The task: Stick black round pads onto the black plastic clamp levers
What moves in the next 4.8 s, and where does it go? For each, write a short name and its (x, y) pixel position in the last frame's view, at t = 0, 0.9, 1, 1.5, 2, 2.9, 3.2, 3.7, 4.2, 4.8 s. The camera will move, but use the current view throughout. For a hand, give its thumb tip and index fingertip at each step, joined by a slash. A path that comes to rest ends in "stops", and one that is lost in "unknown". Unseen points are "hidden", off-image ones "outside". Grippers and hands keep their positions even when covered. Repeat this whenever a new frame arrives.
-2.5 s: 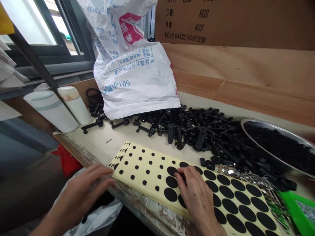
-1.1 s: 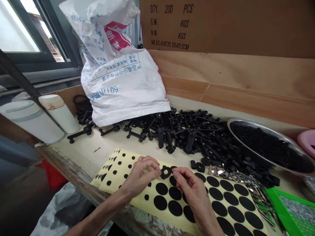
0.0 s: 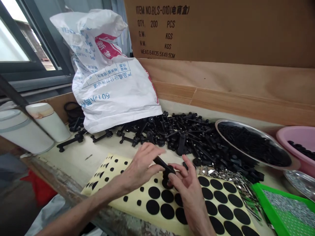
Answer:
black plastic clamp lever: (164, 166) (149, 169) (149, 168) (148, 168) (147, 168) (147, 167) (147, 167) (142, 172) outside hidden
black round pad: (167, 182) (154, 178) (153, 177) (153, 176) (153, 176) (153, 177) (152, 178) (148, 184) hidden hidden
left hand: (161, 166)/(166, 157) (151, 163)/(153, 166) (151, 163)/(152, 166) (150, 163)/(151, 168) (150, 164)/(151, 168) (153, 171)/(151, 167) (153, 171)/(151, 166) (148, 176)/(146, 172) (60, 207)/(60, 198) (152, 218)/(153, 193)
right hand: (173, 172)/(183, 156) (161, 176)/(161, 185) (160, 175)/(160, 186) (159, 175)/(159, 185) (159, 175)/(160, 184) (162, 182)/(158, 179) (167, 179)/(163, 172) (152, 177)/(149, 180) (160, 196)/(160, 196) (160, 195)/(159, 191)

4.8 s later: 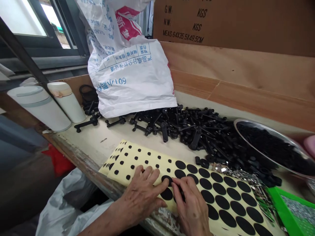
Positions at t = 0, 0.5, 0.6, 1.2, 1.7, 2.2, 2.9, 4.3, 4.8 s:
black plastic clamp lever: (164, 132) (164, 132) (164, 132) (164, 132) (169, 144) (174, 159) (166, 156) stops
black round pad: (166, 180) (166, 190) (167, 186) (174, 169) (188, 161) (184, 170) (180, 166) (172, 165) (172, 165)
left hand: (165, 202)/(167, 181) (161, 193)/(163, 182) (161, 184)/(163, 185) (171, 163)/(169, 171) (169, 139)/(169, 140) (173, 154)/(173, 151) (170, 152)/(170, 158) stops
right hand: (174, 183)/(172, 179) (174, 188)/(174, 196) (175, 185)/(174, 191) (182, 167)/(182, 175) (195, 167)/(195, 166) (182, 169)/(194, 150) (188, 166)/(189, 178) (179, 165)/(178, 173) (180, 164)/(178, 173)

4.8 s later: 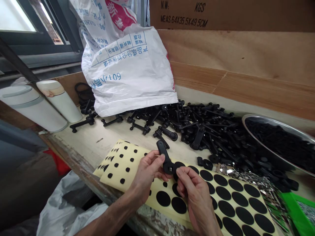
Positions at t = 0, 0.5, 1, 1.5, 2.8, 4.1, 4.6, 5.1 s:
black plastic clamp lever: (165, 158) (165, 158) (165, 157) (165, 157) (164, 157) (75, 201) hidden hidden
left hand: (165, 153)/(167, 158) (166, 154)/(168, 157) (166, 154)/(168, 157) (166, 154)/(167, 157) (170, 162)/(168, 157) unknown
right hand: (178, 167)/(177, 176) (178, 167)/(177, 176) (178, 167)/(177, 176) (178, 167)/(177, 176) (185, 170)/(177, 172) (171, 201)/(170, 203) (173, 203)/(170, 208) (172, 211)/(170, 216)

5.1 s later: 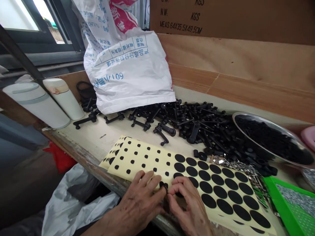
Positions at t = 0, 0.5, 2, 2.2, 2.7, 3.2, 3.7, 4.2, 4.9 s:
black plastic clamp lever: (161, 135) (161, 135) (163, 150) (166, 153) stops
black round pad: (164, 187) (168, 171) (189, 148) (181, 157) (174, 160) stops
left hand: (161, 205)/(166, 193) (164, 170)/(162, 174) (172, 151)/(171, 149) stops
right hand: (172, 194)/(171, 198) (181, 172)/(178, 161) (195, 156)/(194, 155) (191, 156)/(190, 166) (183, 158)/(182, 167) stops

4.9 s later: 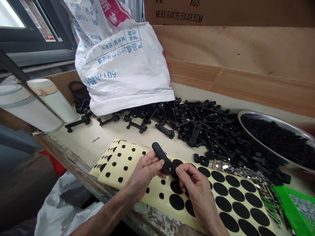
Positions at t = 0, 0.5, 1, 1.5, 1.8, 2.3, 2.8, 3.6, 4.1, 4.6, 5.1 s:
black plastic clamp lever: (162, 158) (162, 158) (162, 160) (163, 162) (163, 161) (158, 163) (160, 162) (158, 164) (158, 161) (154, 159) (150, 160)
black round pad: (168, 168) (169, 168) (170, 170) (173, 173) (171, 173) (166, 175) (172, 171) (170, 169) (167, 169) (163, 167) (158, 169)
left hand: (166, 159)/(168, 154) (166, 159)/(169, 154) (170, 166)/(168, 159) (171, 167)/(169, 160) (171, 166)/(170, 160) (164, 169)/(163, 159) (169, 170)/(166, 159) (167, 172)/(167, 162) (163, 163)/(161, 158) (161, 161)/(159, 156) (155, 164)/(153, 158)
right hand: (177, 167)/(178, 176) (177, 167)/(178, 176) (185, 170)/(179, 176) (188, 171)/(181, 176) (189, 165)/(179, 164) (175, 169)/(168, 172) (180, 175)/(178, 175) (178, 169)/(182, 173) (181, 180)/(173, 163) (172, 182)/(163, 175) (173, 184)/(163, 185)

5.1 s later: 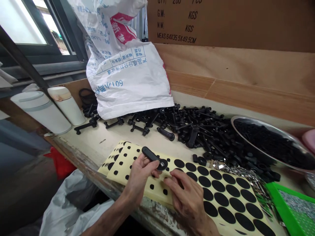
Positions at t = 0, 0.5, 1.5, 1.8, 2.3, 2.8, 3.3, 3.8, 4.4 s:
black plastic clamp lever: (154, 158) (74, 217) hidden hidden hidden hidden hidden hidden hidden
black plastic clamp lever: (166, 134) (166, 134) (166, 134) (166, 134) (166, 134) (166, 134) (178, 145) (173, 177) (164, 158)
black round pad: (179, 163) (179, 163) (179, 163) (176, 166) (176, 160) (184, 157) (183, 163) (182, 170) (181, 163)
right hand: (175, 178)/(166, 179) (189, 168)/(185, 165) (181, 167)/(180, 168) (182, 168)/(183, 175) (185, 162)/(182, 158) (192, 165)/(192, 170) (198, 157)/(197, 149) (180, 171)/(187, 151) (189, 163)/(190, 175)

